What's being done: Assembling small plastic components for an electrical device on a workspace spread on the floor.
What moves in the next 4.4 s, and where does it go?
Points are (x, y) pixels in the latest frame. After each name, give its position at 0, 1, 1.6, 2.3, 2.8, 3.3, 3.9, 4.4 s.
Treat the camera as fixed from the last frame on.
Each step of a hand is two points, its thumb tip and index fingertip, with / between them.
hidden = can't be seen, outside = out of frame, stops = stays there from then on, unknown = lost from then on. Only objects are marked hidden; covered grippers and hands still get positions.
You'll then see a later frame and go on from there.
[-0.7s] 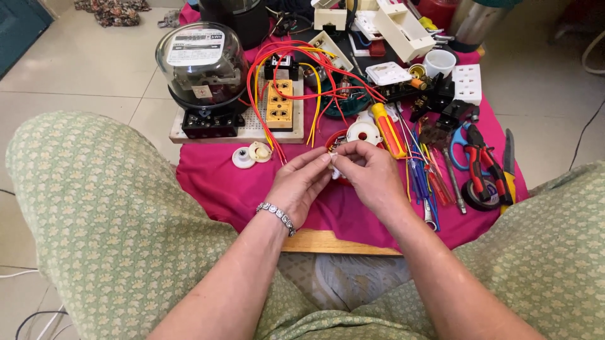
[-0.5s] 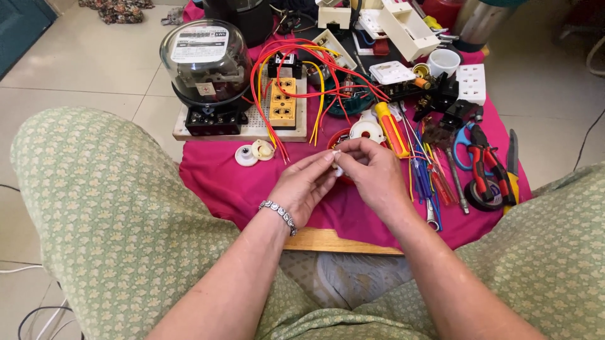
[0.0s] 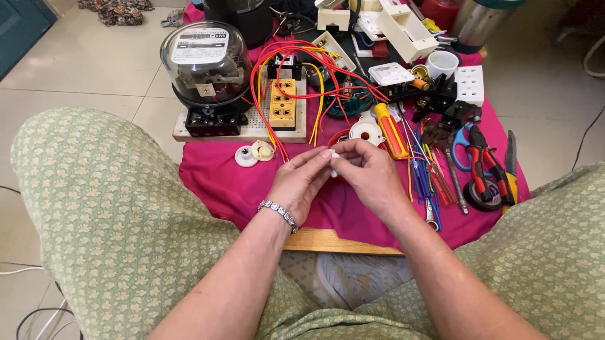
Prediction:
right hand: (331, 165)/(331, 152) (339, 159)/(339, 152) (337, 157)/(338, 154) (340, 155)/(340, 153) (339, 154)/(339, 150) (341, 155)/(341, 151) (342, 153)/(342, 146) (337, 159)/(336, 146)

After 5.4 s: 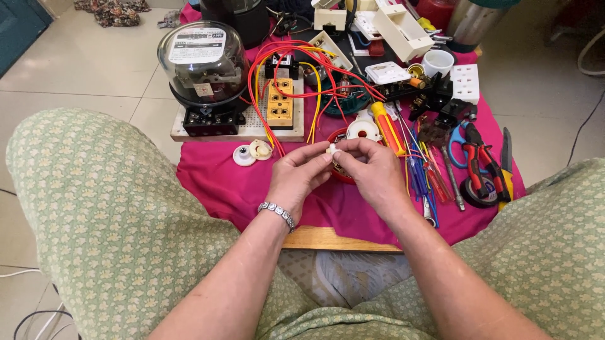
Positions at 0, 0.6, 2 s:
small white plastic component: (332, 150) (331, 152) (341, 162)

